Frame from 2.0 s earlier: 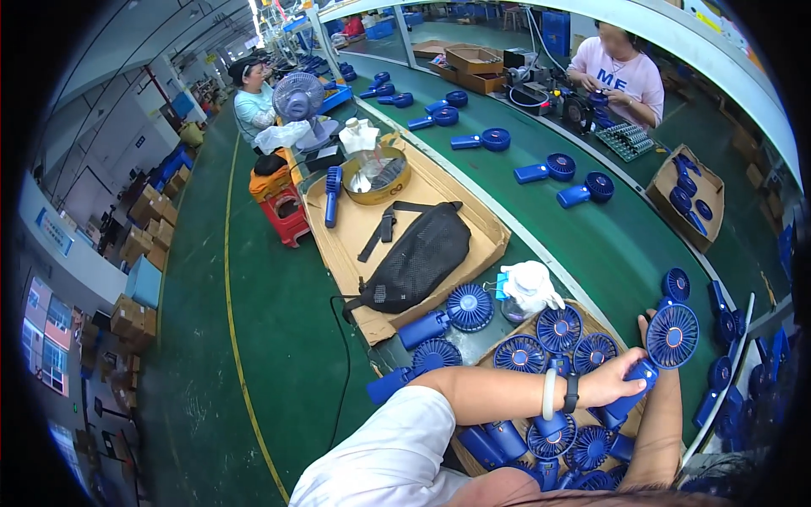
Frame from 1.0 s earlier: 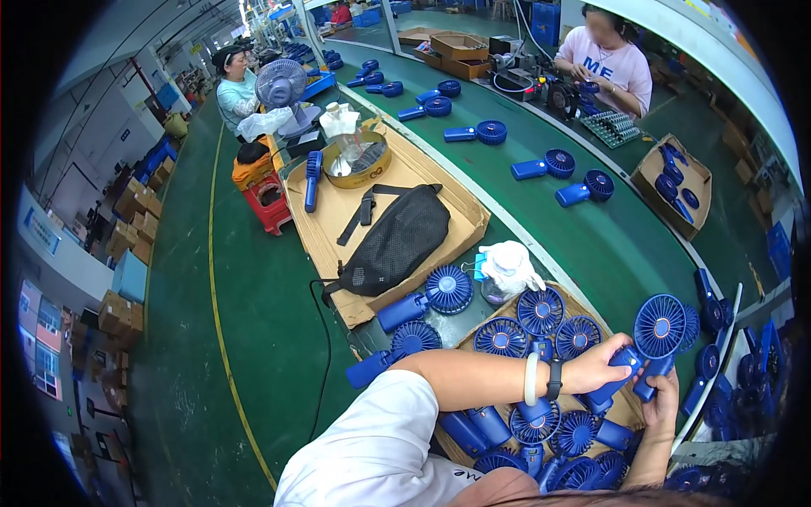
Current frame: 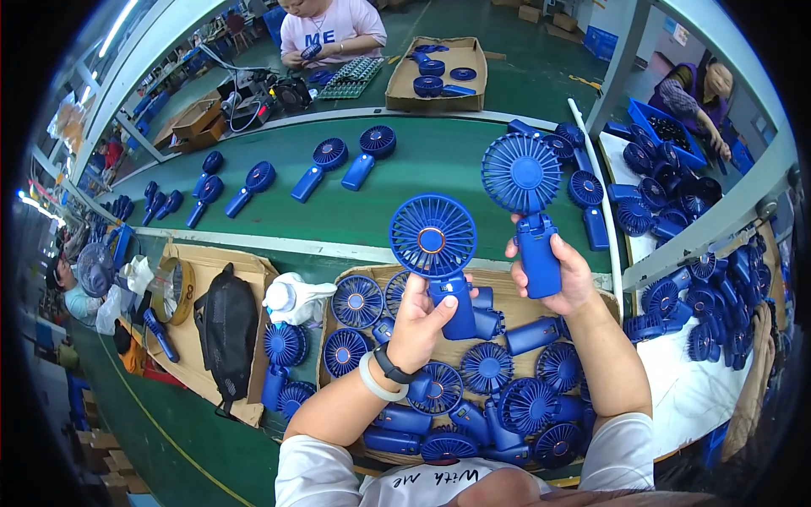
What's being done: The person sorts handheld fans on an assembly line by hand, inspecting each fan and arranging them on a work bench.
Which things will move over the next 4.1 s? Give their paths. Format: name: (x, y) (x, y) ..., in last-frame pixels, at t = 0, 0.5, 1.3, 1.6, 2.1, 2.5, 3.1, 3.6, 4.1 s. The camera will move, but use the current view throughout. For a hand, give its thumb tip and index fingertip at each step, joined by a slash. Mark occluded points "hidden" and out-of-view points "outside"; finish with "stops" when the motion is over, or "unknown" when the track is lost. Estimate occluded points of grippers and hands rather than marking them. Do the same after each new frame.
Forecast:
blue handheld fan: (441, 264) (422, 263) (421, 258) (414, 260) (415, 252) (408, 271) (393, 266) (390, 260) (387, 259)
blue handheld fan: (530, 207) (514, 213) (512, 227) (511, 229) (509, 229) (464, 238) (448, 257) (440, 261) (441, 261)
left hand: (457, 299)/(449, 266) (413, 279)/(428, 259) (416, 287)/(442, 250) (452, 328)/(440, 249) (443, 327)/(450, 260) (471, 312)/(451, 271) (458, 328)/(474, 281) (450, 336)/(469, 290) (448, 328)/(465, 280)
right hand: (558, 229)/(516, 216) (544, 225)/(504, 233) (504, 266)/(502, 228) (504, 268)/(501, 234) (500, 265)/(501, 232) (472, 312)/(474, 242) (461, 337)/(469, 265) (456, 352)/(472, 270) (459, 343)/(463, 274)

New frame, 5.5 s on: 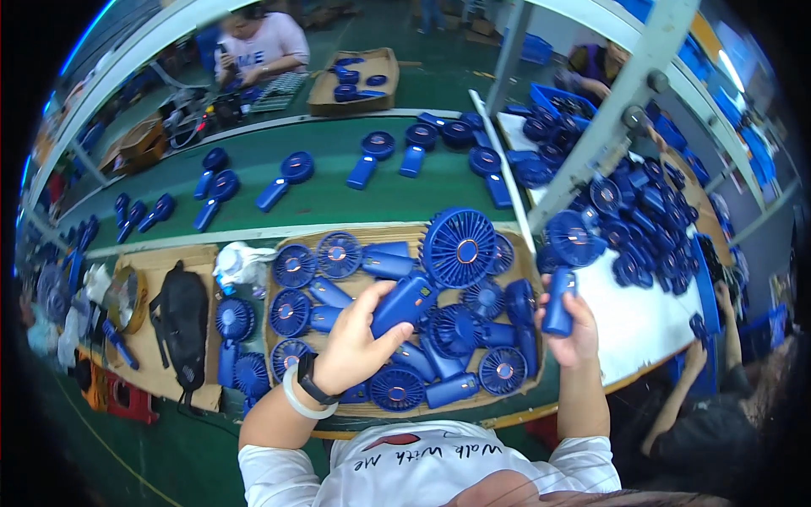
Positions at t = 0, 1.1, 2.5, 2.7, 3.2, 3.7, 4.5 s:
blue handheld fan: (437, 270) (242, 298) (150, 308) (148, 312) (139, 324) (178, 300) (351, 247)
clear dispenser bottle with white cloth: (241, 266) (241, 266) (219, 300) (224, 308) (227, 257) (238, 267) (238, 267)
left hand: (408, 327)/(397, 290) (320, 311)/(303, 275) (187, 326)/(171, 306) (175, 341)/(171, 317) (163, 352)/(162, 315) (228, 326)/(211, 301) (309, 349)/(289, 309)
right hand: (570, 293)/(554, 276) (365, 350)/(327, 301) (228, 315)/(209, 307) (232, 330)/(215, 323) (232, 277)/(234, 232) (255, 282)/(248, 273) (381, 283)/(374, 254)

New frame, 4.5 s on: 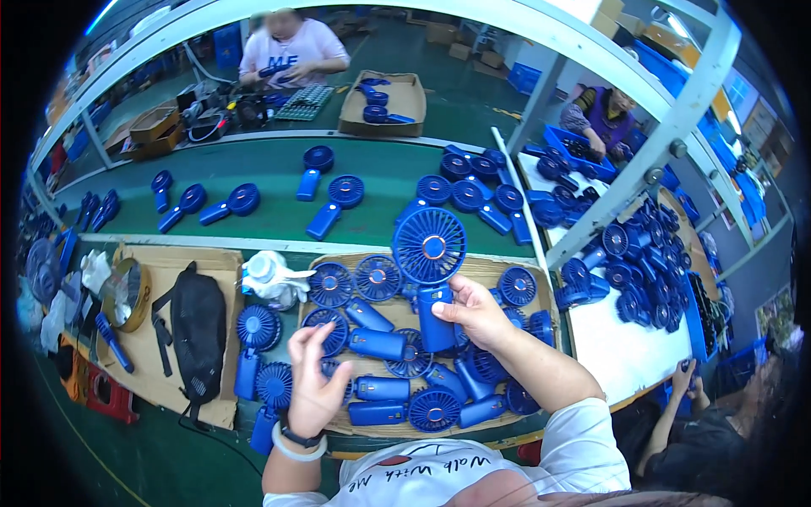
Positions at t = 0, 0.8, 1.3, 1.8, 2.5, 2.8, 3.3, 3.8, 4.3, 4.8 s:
blue handheld fan: (431, 273) (549, 281) (619, 324) (618, 338) (613, 326) hidden hidden hidden hidden hidden
blue handheld fan: (271, 401) (260, 403) (267, 368) (324, 313) (347, 284) (382, 285) (360, 276) (373, 204) hidden hidden
blue handheld fan: (232, 203) (232, 203) (232, 203) (232, 203) (232, 203) (232, 203) (232, 203) (232, 203) (232, 203) (362, 250)
left hand: (348, 369)/(331, 328) (264, 439)/(242, 406) (254, 404)/(275, 389) (308, 349)/(330, 333) (358, 330)/(344, 299) (386, 355)/(356, 302) (333, 359)/(317, 324) (294, 345)/(278, 324) (294, 348)/(274, 327) (308, 353)/(293, 331)
right hand: (433, 307)/(424, 279) (530, 313)/(529, 290) (616, 327)/(611, 322) (616, 343)/(610, 339) (558, 308)/(560, 286) (391, 345)/(381, 302) (368, 307)/(365, 284) (384, 212)/(377, 216) (321, 195)/(334, 162) (389, 255)/(355, 213)

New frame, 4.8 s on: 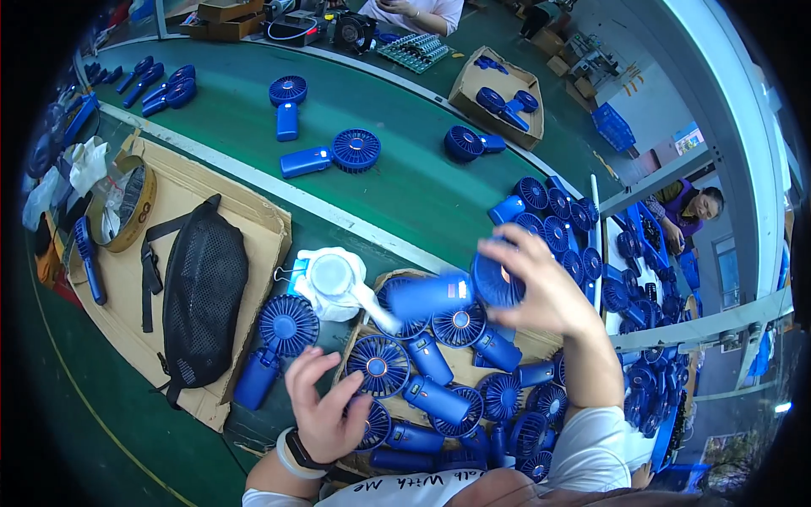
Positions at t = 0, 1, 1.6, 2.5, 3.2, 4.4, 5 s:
blue handheld fan: (466, 286) (431, 366) (420, 361) (379, 374) (382, 374) (373, 369) (349, 375)
blue handheld fan: (471, 143) (441, 171) (481, 224) (478, 280) (472, 289) (473, 303) (464, 311)
left hand: (364, 398)/(359, 376) (378, 405)/(420, 385) (379, 386)/(421, 382) (396, 405)/(397, 367) (399, 404)/(394, 359) (392, 400)/(383, 358) (405, 425)/(394, 396)
right hand: (501, 313)/(487, 248) (444, 187)/(456, 156) (485, 261)/(489, 231) (523, 301)/(463, 285) (522, 305)/(455, 293) (481, 333)/(465, 308) (456, 349)/(454, 306)

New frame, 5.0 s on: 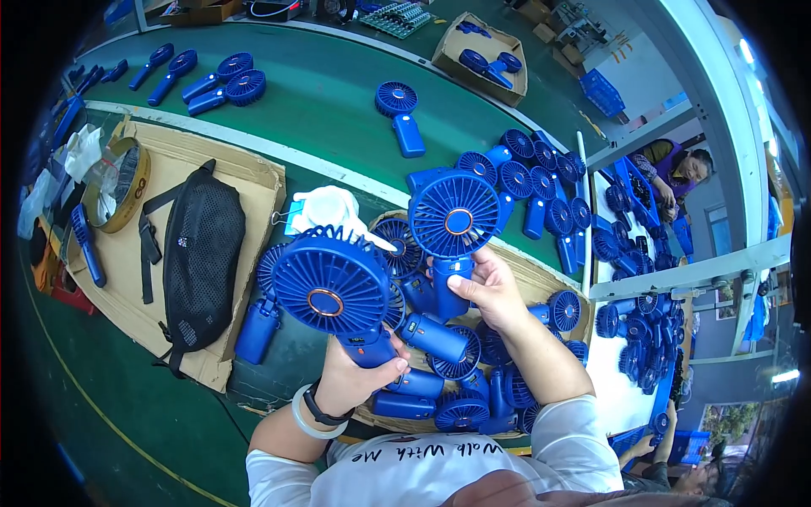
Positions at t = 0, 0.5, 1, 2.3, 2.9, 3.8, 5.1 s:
blue handheld fan: (345, 304) (346, 301) (337, 295) (299, 316) (298, 324) (305, 316) (520, 302)
blue handheld fan: (454, 241) (455, 238) (391, 277) (346, 284) (350, 291) (354, 285) (555, 291)
blue handheld fan: (454, 172) (454, 172) (450, 184) (535, 255) (493, 358) stops
blue handheld fan: (400, 114) (400, 114) (400, 114) (472, 242) (440, 325) stops
blue handheld fan: (507, 150) (507, 150) (507, 150) (507, 150) (523, 145) (522, 62) (545, 81)
left hand: (403, 362)/(390, 333) (406, 362)/(394, 313) (390, 383)/(378, 305) (363, 399)/(341, 294) (372, 405)/(354, 305) (373, 396)/(364, 312) (513, 397)/(528, 300)
right hand: (449, 283)/(444, 243) (448, 280)/(448, 240) (433, 203)/(434, 185) (496, 319)/(475, 308) (525, 153)/(524, 163) (528, 82)/(520, 88) (593, 312)/(581, 265)

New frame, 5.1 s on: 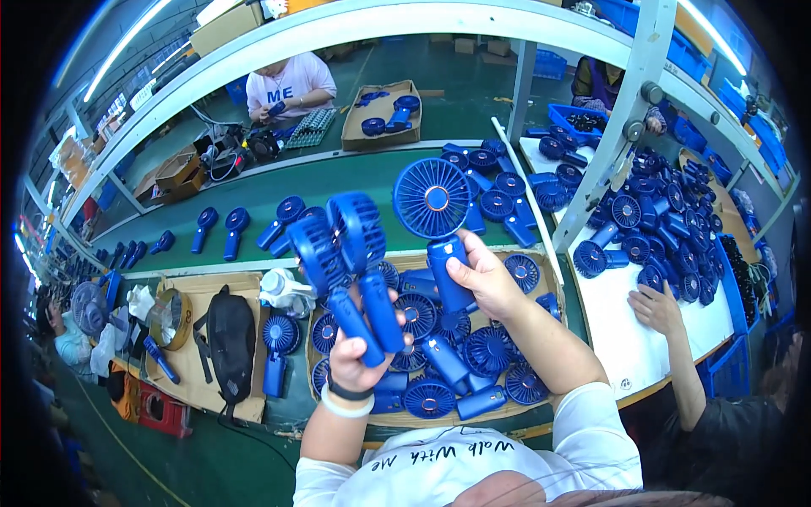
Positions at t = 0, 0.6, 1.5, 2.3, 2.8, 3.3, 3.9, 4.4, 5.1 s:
blue handheld fan: (332, 281) (360, 277) (336, 317) (334, 312) (367, 305) (603, 298) (661, 295) hidden hidden
blue handheld fan: (367, 264) (395, 257) (368, 281) (370, 282) (410, 279) (621, 303) (665, 298) hidden hidden
blue handheld fan: (438, 228) (454, 241) (438, 245) (444, 247) (462, 243) (638, 312) (665, 303) hidden hidden
blue handheld fan: (299, 229) (299, 229) (299, 229) (299, 229) (299, 229) (299, 229) (398, 185) (330, 285) (349, 299)
left hand: (359, 346)/(369, 280) (394, 336)/(391, 268) (401, 358)/(376, 281) (407, 352)/(392, 285) (432, 353)/(416, 279) (444, 250)/(430, 232) (385, 200)/(386, 199) (300, 308)/(332, 298) (296, 347)/(316, 323)
right hand: (448, 261)/(443, 231) (457, 276)/(454, 243) (439, 282)/(438, 245) (451, 284)/(451, 247) (460, 279)/(465, 239) (645, 320)/(604, 296) (667, 299)/(659, 300) (549, 248)/(552, 232) (484, 236)/(500, 213)

